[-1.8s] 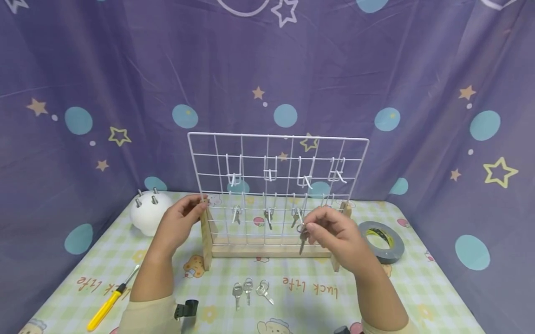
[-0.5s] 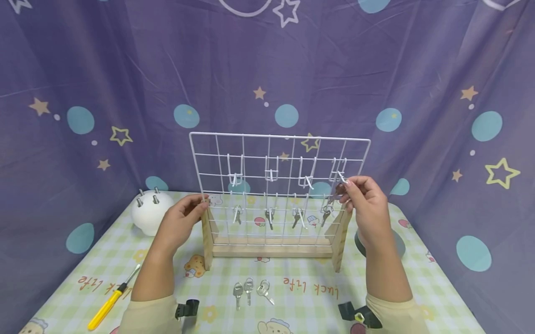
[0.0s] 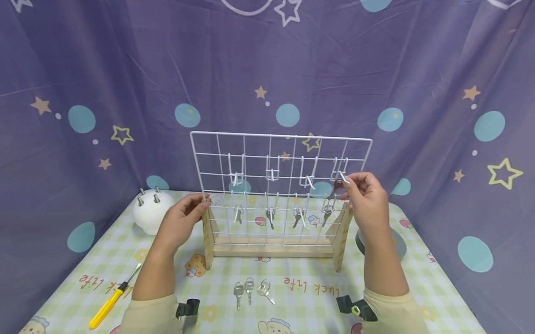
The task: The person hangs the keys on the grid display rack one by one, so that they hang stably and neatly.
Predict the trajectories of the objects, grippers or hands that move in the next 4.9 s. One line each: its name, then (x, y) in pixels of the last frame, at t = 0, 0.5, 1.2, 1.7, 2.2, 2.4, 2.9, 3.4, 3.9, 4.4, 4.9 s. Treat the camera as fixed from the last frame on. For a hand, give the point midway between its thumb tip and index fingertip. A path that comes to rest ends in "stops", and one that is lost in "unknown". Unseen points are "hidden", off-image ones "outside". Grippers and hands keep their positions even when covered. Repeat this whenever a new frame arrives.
silver key with ring: (265, 291) (265, 291) (265, 291) (265, 291) (265, 291) (265, 291) (265, 293) (265, 293) (267, 292) (267, 271) (270, 278)
right hand: (339, 179) (338, 178) (347, 192) (301, 241) (259, 267) (257, 271) (261, 278) (260, 284) (263, 280) (263, 268) (263, 270)

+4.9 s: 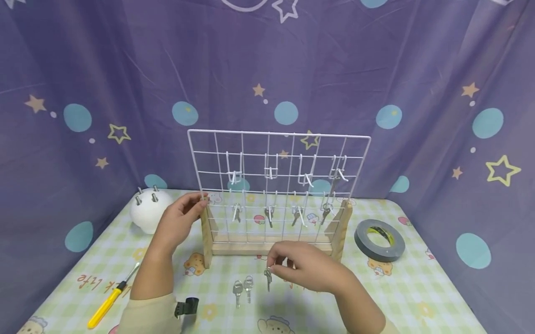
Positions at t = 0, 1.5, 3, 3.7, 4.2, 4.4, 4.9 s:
silver key with ring: (268, 276) (300, 259) (310, 199) (304, 192) (304, 189) stops
right hand: (262, 268) (298, 245) (307, 185) (303, 178) (302, 177) (306, 182) (301, 218)

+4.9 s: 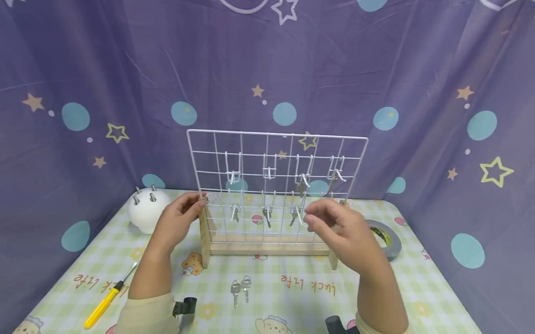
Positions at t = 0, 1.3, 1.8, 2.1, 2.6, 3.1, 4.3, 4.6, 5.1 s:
silver key with ring: (246, 288) (246, 288) (245, 288) (246, 289) (248, 282) (249, 282) (271, 202) (271, 193) (269, 193)
right hand: (299, 217) (239, 275) (241, 283) (242, 281) (242, 273) (240, 272) (265, 184) (265, 177) (265, 176)

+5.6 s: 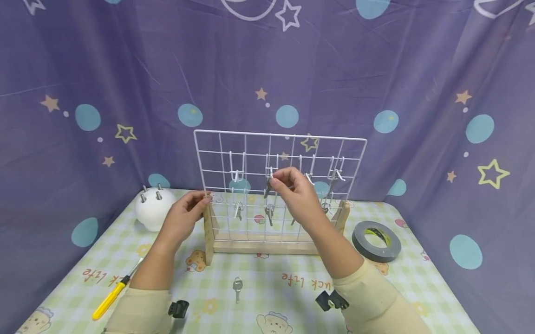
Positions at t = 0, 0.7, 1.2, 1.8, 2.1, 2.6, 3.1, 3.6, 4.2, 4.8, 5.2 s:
right hand: (266, 179) (268, 174) (267, 178) (264, 190) (258, 206) (242, 251) (235, 264) (233, 275) (231, 282) (229, 286) (230, 290)

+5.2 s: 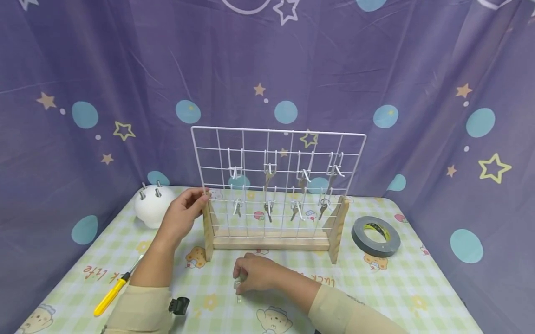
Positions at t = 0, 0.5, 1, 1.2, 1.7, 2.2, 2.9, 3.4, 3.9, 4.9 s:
silver key with ring: (238, 289) (241, 290) (244, 289) (246, 288) (244, 267) (245, 256) (245, 238) (240, 214) (236, 194) (232, 186)
right hand: (230, 286) (235, 281) (241, 281) (242, 279) (239, 265) (236, 249) (237, 226) (232, 201) (229, 182) (229, 178)

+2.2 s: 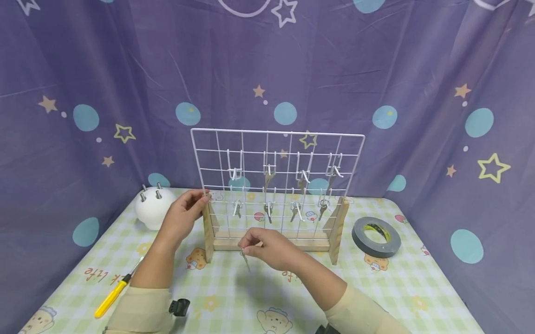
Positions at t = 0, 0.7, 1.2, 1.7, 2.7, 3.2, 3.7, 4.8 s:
silver key with ring: (245, 257) (244, 238) (239, 215) (236, 195) (232, 187) (232, 184) stops
right hand: (236, 250) (237, 227) (231, 202) (229, 183) (229, 179) (230, 176) (231, 176) (233, 217)

